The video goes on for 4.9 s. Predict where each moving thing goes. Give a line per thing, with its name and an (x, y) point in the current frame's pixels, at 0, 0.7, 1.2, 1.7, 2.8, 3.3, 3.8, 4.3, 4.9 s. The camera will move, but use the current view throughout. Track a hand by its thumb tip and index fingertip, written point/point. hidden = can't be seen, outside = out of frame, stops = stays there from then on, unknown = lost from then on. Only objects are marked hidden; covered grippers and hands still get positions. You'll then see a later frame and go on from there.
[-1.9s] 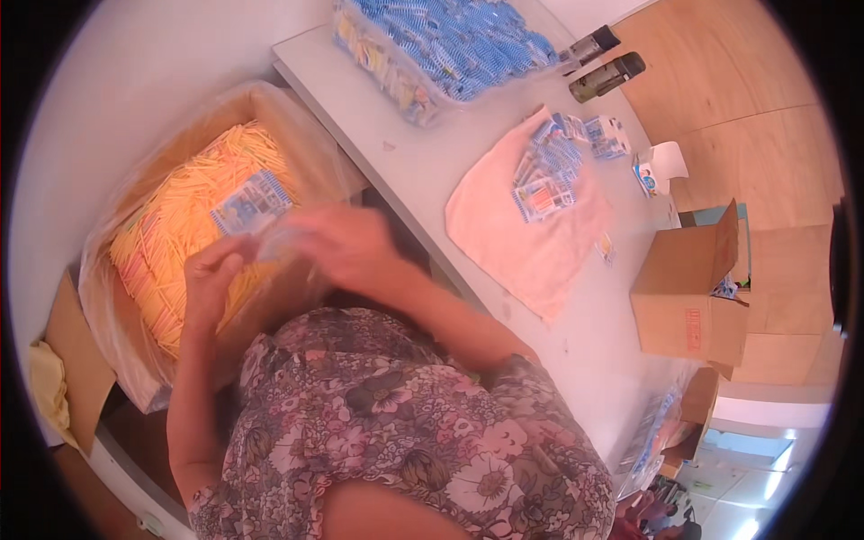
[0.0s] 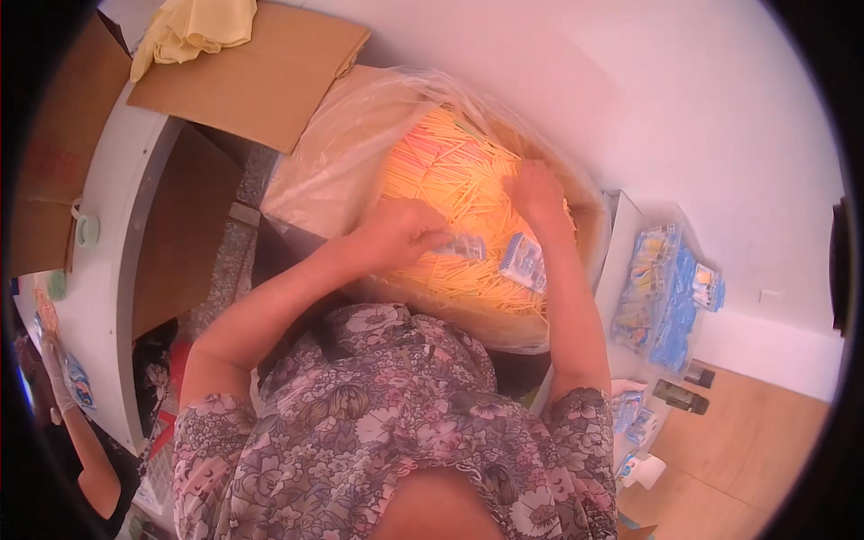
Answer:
blue-edged clear packet: (459, 246) (457, 238) (461, 240) (497, 241) (503, 260) (507, 267) (485, 244) (526, 275) (525, 287)
bunch of yellow sticks: hidden (538, 167) (524, 173) (506, 200) (542, 186) (551, 254) (564, 285) (575, 318) (556, 286)
left hand: (442, 241)/(438, 235) (445, 237)/(442, 232) (441, 238)/(437, 234) (492, 235)/(494, 234) (488, 243)/(490, 241) (488, 253)/(489, 252) (473, 229)/(479, 230) (499, 267)/(504, 264) (501, 282)/(510, 278)
right hand: (509, 178)/(524, 171) (534, 175)/(541, 175) (521, 154)/(517, 156) (510, 190)/(492, 189) (538, 189)/(542, 192) (552, 239)/(553, 248) (594, 333)/(595, 341) (588, 291)/(581, 304) (560, 262)/(564, 272)

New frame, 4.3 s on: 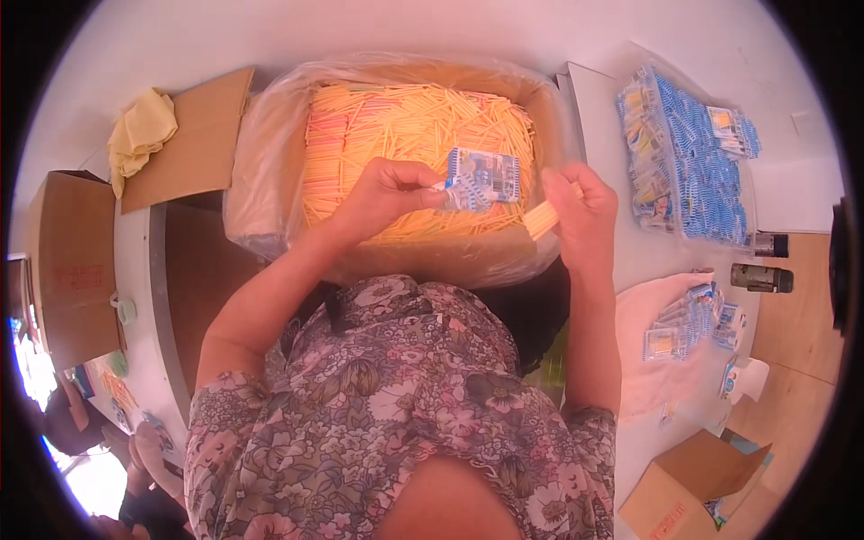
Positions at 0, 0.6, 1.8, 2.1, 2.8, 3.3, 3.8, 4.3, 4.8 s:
blue-edged clear packet: (462, 189) (465, 201) (519, 226) (666, 333) (667, 334) (651, 340) stops
blue-edged clear packet: (490, 175) (490, 175) (490, 175) (490, 175) (473, 170) (482, 171) (413, 169) (376, 185) (373, 184)
bunch of yellow sticks: (548, 213) (496, 184) (501, 229) (662, 338) hidden hidden hidden hidden hidden
left hand: (439, 196)/(445, 191) (450, 211)/(458, 202) (479, 219)/(485, 216) (435, 174)/(442, 160) (463, 164)/(470, 146) (470, 153)/(472, 147) (403, 178)/(398, 177) (369, 190)/(370, 186) (367, 190)/(368, 187)
right hand: (545, 175)/(548, 193) (483, 155)/(500, 165) (532, 230)/(542, 214) (672, 337)/(682, 333) (675, 327)/(689, 319) (539, 186)/(549, 160) (435, 140)/(441, 140) (356, 109)/(353, 103) (352, 115)/(352, 109)

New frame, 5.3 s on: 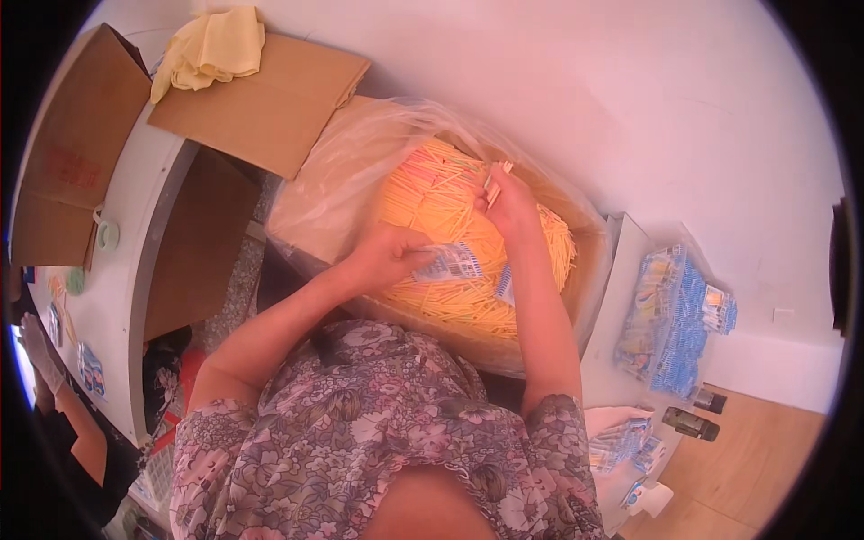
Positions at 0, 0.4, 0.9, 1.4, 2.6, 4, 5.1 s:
blue-edged clear packet: (447, 262) (468, 261) (500, 336) (518, 335) (531, 330) (576, 413) hidden
bunch of yellow sticks: (495, 185) (486, 204) (518, 271) (563, 315) (537, 330) (535, 376) hidden
left hand: (430, 260)/(432, 258) (457, 248)/(465, 247) (490, 313)/(498, 310) (498, 308)/(509, 304) (498, 302)/(505, 299) (496, 303)/(499, 297) (527, 245)/(526, 242)
right hand: (492, 163)/(485, 173) (497, 179)/(483, 193) (502, 259)/(508, 258) (545, 304)/(551, 303) (546, 312)/(550, 319) (557, 380)/(568, 370) (597, 395)/(605, 391)

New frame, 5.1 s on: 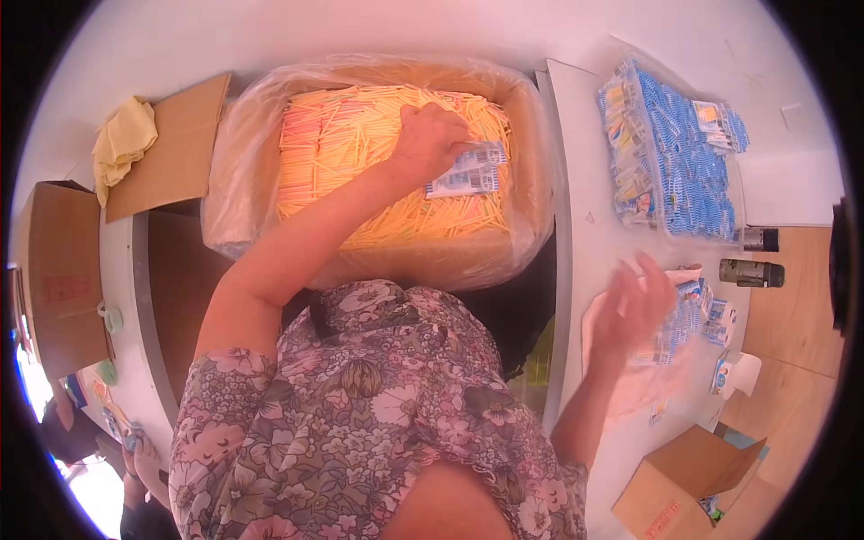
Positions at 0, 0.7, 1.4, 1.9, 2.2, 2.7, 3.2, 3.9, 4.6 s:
blue-edged clear packet: (467, 167) (392, 204) (379, 195) (382, 197) (372, 157) (426, 207) (436, 214) (431, 198) (455, 211)
bunch of yellow sticks: hidden hidden (428, 103) (418, 113) (393, 117) (424, 159) (468, 181) (485, 188) (467, 224)
left hand: (465, 146)/(463, 143) (384, 208)/(383, 207) (375, 203)/(376, 201) (376, 206)/(374, 209) (384, 168)/(392, 167) (432, 210)/(437, 205) (437, 213)/(443, 208) (430, 217)/(440, 205) (453, 215)/(464, 211)
right hand: (622, 272)/(627, 261) (408, 134)/(413, 127) (437, 118)/(438, 119) (406, 93)/(403, 99) (386, 111)/(382, 121) (414, 162)/(415, 156) (466, 161)/(478, 168) (483, 148)/(491, 167) (489, 204)/(498, 189)

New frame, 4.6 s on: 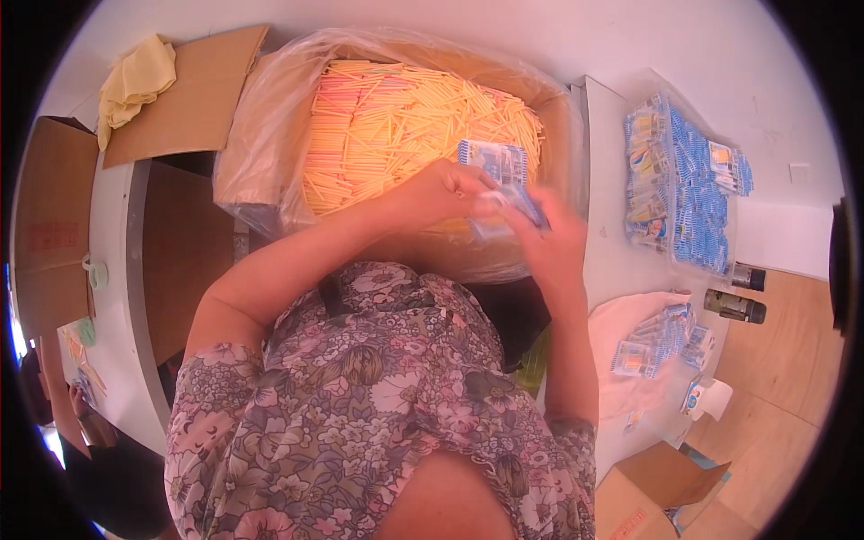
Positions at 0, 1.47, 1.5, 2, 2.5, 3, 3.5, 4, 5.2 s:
blue-edged clear packet: (505, 212) (637, 353) stops
blue-edged clear packet: (493, 162) (445, 200) (438, 201) (411, 180) (438, 140) (446, 183) (457, 172) (447, 157) (483, 237)
bunch of yellow sticks: hidden hidden hidden hidden (475, 87) (459, 147) (458, 143) (453, 130) (510, 183)
left hand: (487, 210)/(495, 207) (431, 193)/(425, 191) (426, 194)/(420, 192) (408, 183)/(399, 186) (435, 141)/(437, 132) (447, 186)/(449, 178) (448, 178)/(448, 172) (440, 153)/(441, 151) (477, 222)/(480, 224)
right hand: (523, 205)/(533, 193) (484, 147)/(486, 146) (473, 136)/(477, 134) (448, 103)/(457, 98) (463, 93)/(467, 98) (463, 127)/(460, 133) (472, 105)/(475, 108) (450, 134)/(457, 130) (483, 173)/(495, 182)

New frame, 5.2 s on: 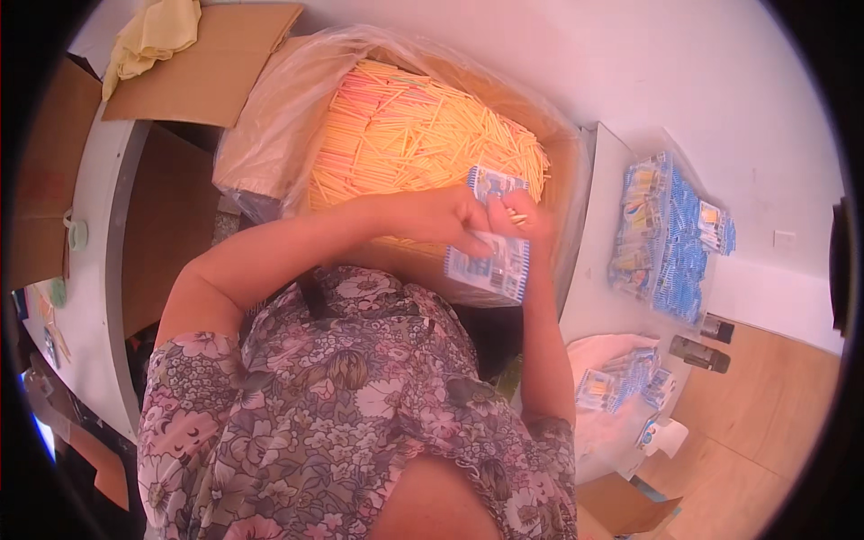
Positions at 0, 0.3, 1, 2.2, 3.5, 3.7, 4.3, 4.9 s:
blue-edged clear packet: (489, 266) (494, 265) (477, 237) (493, 204) (489, 205) (555, 288) (604, 383) (602, 388)
blue-edged clear packet: (497, 185) (497, 185) (497, 185) (497, 185) (497, 185) (497, 185) (493, 192) (499, 207)
bunch of yellow sticks: (516, 217) (524, 226) (530, 217) (528, 220) (476, 214) (550, 291) hidden hidden
left hand: (480, 248)/(482, 250) (486, 254)/(493, 247) (478, 228)/(484, 228) (471, 207)/(479, 203) (475, 203)/(484, 203) (469, 223)/(474, 209) (492, 181)/(495, 163) (503, 186)/(498, 184)
right hand: (494, 203)/(502, 213) (506, 207)/(513, 219) (507, 210)/(514, 217) (542, 189)/(546, 205) (509, 203)/(520, 194) (575, 288)/(584, 274) (629, 374)/(642, 372) (509, 216)/(525, 191)

